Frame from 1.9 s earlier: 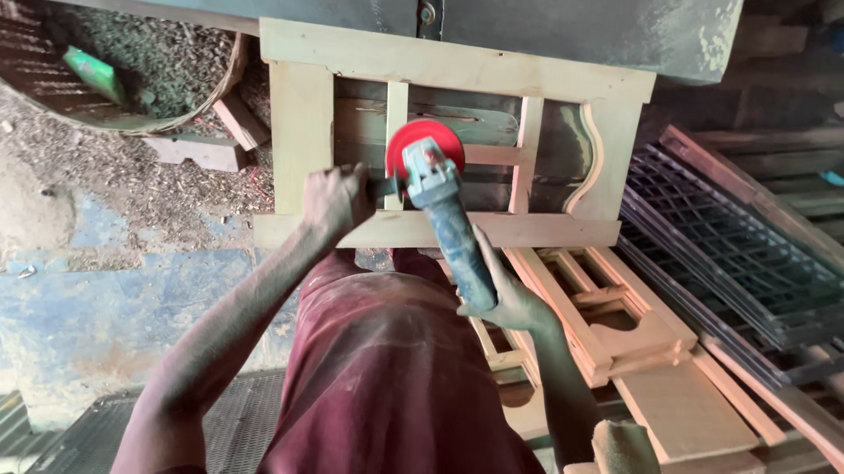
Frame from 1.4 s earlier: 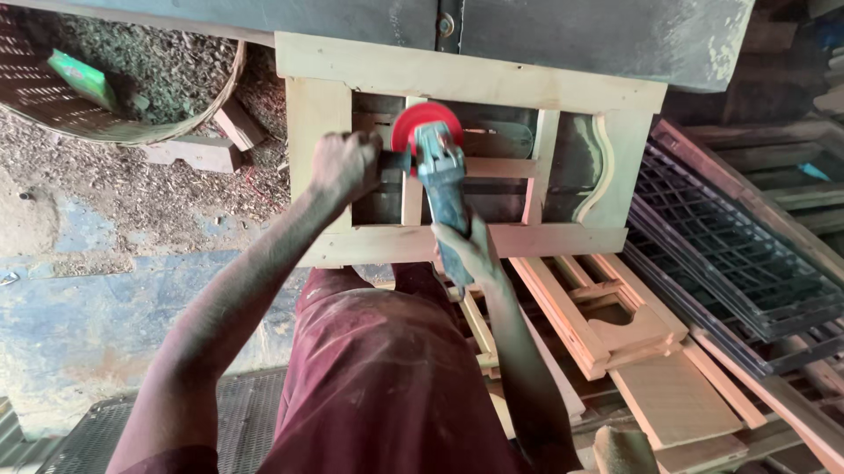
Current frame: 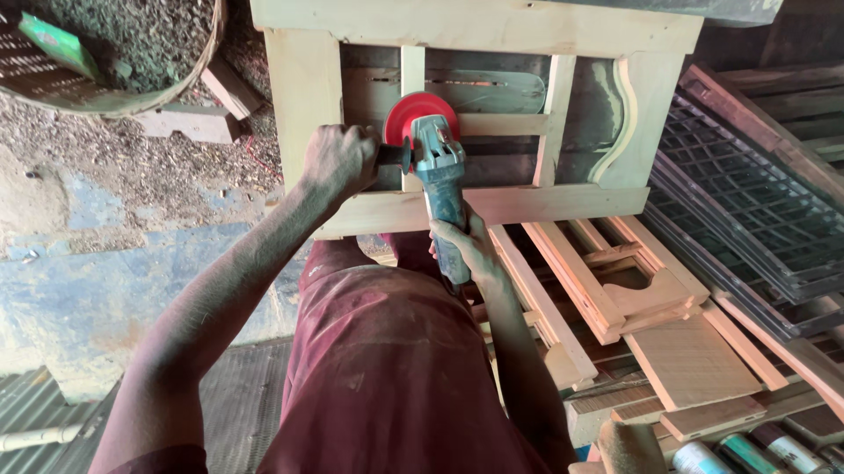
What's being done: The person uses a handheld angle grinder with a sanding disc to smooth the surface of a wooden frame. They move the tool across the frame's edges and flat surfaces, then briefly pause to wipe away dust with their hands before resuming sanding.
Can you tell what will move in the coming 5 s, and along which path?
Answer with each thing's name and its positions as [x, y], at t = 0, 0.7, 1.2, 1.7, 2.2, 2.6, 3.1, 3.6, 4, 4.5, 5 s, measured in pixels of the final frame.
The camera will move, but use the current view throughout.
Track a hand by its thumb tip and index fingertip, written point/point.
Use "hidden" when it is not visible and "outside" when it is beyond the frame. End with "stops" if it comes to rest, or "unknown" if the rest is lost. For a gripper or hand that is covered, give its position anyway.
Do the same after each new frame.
angle grinder with red sanding disc: [439, 170] [455, 205] [457, 218] [455, 231] [451, 226] [451, 230] [451, 228] [454, 236] [455, 234] [451, 234] [443, 225]
left hand: [370, 155]/[364, 149] [382, 196]/[375, 199] [393, 220]/[377, 214] [384, 242]/[375, 234] [385, 229]/[373, 233] [385, 230]/[373, 233] [385, 227]/[374, 232] [382, 235]/[376, 234] [385, 237]/[377, 234] [377, 231]/[369, 231] [374, 224]/[366, 229]
right hand: [435, 224]/[437, 213] [456, 258]/[460, 237] [461, 268]/[463, 251] [464, 280]/[464, 256] [458, 276]/[458, 253] [457, 277]/[456, 261] [458, 277]/[454, 259] [460, 279]/[462, 265] [463, 281]/[462, 264] [455, 276]/[456, 265] [451, 268]/[455, 270]

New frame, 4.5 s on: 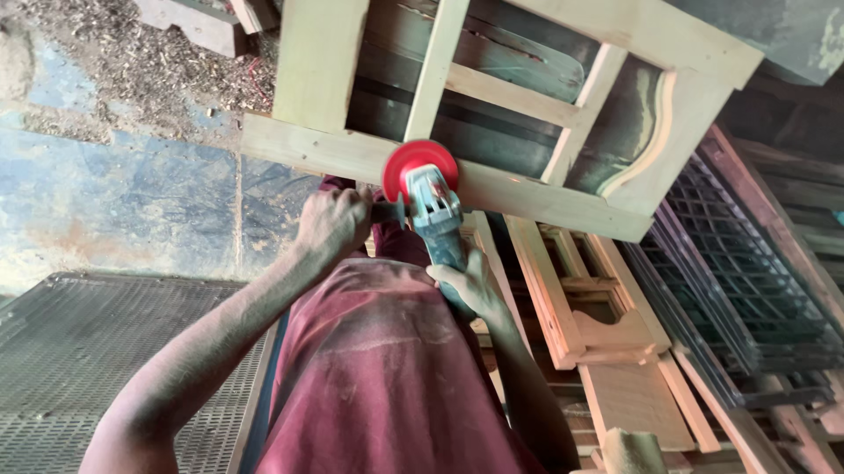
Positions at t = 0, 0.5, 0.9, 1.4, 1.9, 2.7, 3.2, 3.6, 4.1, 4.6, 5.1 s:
angle grinder with red sanding disc: [435, 221] [429, 210] [434, 206] [436, 194] [437, 186] [438, 182] [437, 187] [439, 176] [440, 172] stops
left hand: [359, 199]/[350, 198] [358, 191]/[347, 194] [362, 186]/[351, 189] [366, 174]/[352, 178] [363, 165]/[353, 169] [363, 160]/[355, 162] [364, 166]/[352, 170] [363, 151]/[357, 152] [362, 147]/[357, 150] [363, 143]/[358, 144] [365, 138]/[358, 141]
right hand: [430, 266]/[433, 255] [427, 257]/[430, 260] [427, 253]/[431, 248] [429, 243]/[432, 239] [431, 235]/[433, 226] [431, 232]/[433, 223] [428, 234]/[430, 230] [431, 226]/[432, 229] [431, 223]/[433, 212] stops

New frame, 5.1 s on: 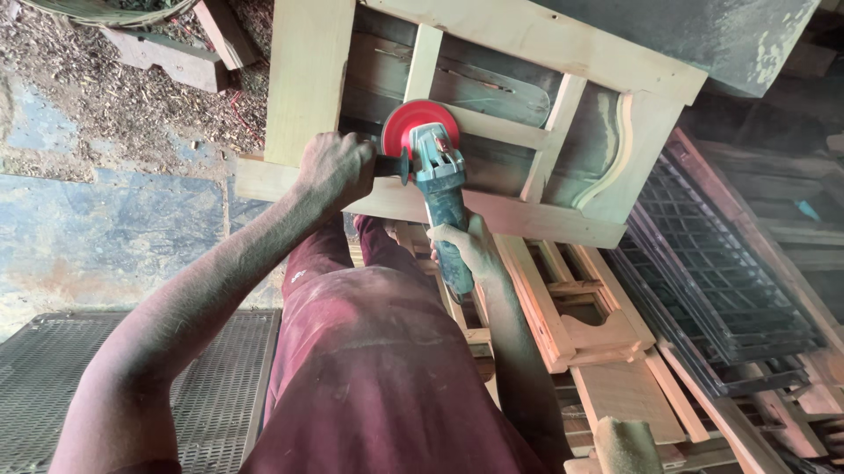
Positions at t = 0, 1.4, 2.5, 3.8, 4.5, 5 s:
angle grinder with red sanding disc: [440, 180] [448, 140] [446, 125] [488, 195] [468, 169] [547, 199]
left hand: [365, 159]/[358, 162] [375, 120]/[362, 123] [366, 102]/[353, 101] [412, 162]/[405, 164] [384, 161]/[380, 170] [474, 177]/[466, 183]
right hand: [433, 231]/[436, 223] [439, 191]/[440, 188] [440, 178]/[441, 178] [481, 241]/[484, 232] [478, 215]/[480, 214] [556, 225]/[548, 232]

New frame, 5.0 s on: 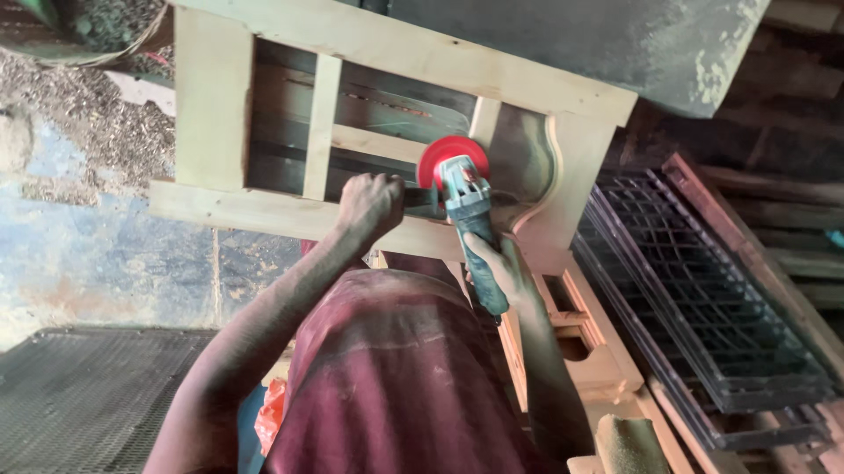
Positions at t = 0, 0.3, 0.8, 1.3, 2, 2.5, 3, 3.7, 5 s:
angle grinder with red sanding disc: [467, 211] [496, 204] [501, 171] [478, 279] [409, 285] [340, 276] [336, 266] [342, 239] [341, 218]
left hand: [395, 189]/[390, 195] [425, 178]/[420, 182] [430, 141]/[422, 145] [419, 247]/[413, 246] [337, 267]/[330, 270] [271, 259]/[270, 254] [265, 245]/[262, 248] [272, 219]/[267, 218] [275, 190]/[267, 194]
right hand: [470, 236]/[469, 244] [497, 227]/[489, 240] [502, 196]/[492, 212] [475, 305]/[467, 305] [408, 320]/[410, 320] [337, 305]/[342, 311] [330, 296]/[332, 308] [334, 268]/[337, 280] [331, 247]/[335, 260]

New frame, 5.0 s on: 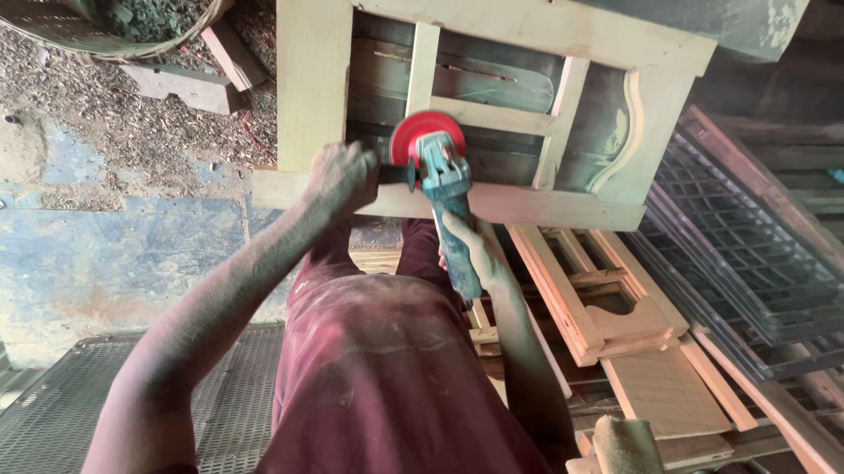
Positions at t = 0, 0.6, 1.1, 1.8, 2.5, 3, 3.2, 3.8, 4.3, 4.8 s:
angle grinder with red sanding disc: [444, 187] [482, 183] [470, 174] [529, 195] [551, 205] [580, 169] [578, 152] [544, 271] [609, 275] [649, 224]
left hand: [371, 165]/[362, 170] [405, 166]/[399, 174] [389, 162]/[383, 170] [448, 191]/[446, 194] [473, 200]/[467, 205] [498, 149]/[493, 150] [497, 127]/[493, 129] [481, 255]/[473, 255] [553, 243]/[547, 243] [591, 197]/[585, 198]
right hand: [448, 215]/[443, 229] [486, 210]/[482, 224] [478, 204]/[475, 214] [543, 225]/[536, 232] [563, 235]/[557, 239] [587, 197]/[572, 210] [589, 180]/[572, 195] [554, 299]/[544, 296] [611, 297]/[596, 305] [654, 247]/[634, 251]

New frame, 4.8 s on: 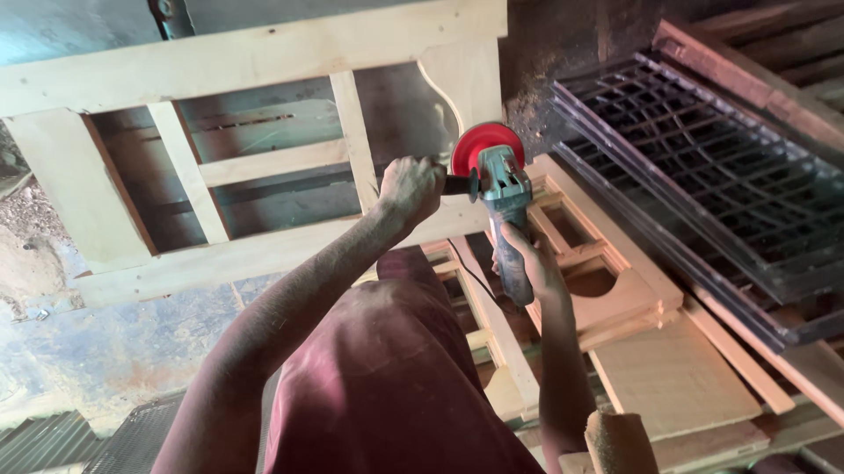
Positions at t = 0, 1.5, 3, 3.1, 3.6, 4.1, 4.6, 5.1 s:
angle grinder with red sanding disc: [506, 198] [515, 151] [305, 293] [285, 293] [204, 297] [188, 304] [186, 276] [168, 252]
left hand: [432, 183]/[430, 185] [442, 140]/[435, 146] [244, 292]/[242, 296] [226, 296]/[225, 299] [172, 312]/[171, 322] [162, 320]/[161, 333] [151, 295]/[152, 306] [133, 272]/[133, 280]
right hand: [506, 228]/[498, 234] [519, 182]/[509, 187] [306, 327]/[315, 323] [281, 328]/[295, 324] [190, 339]/[222, 329] [160, 351]/[196, 333] [171, 317]/[207, 312] [156, 291]/[197, 286]

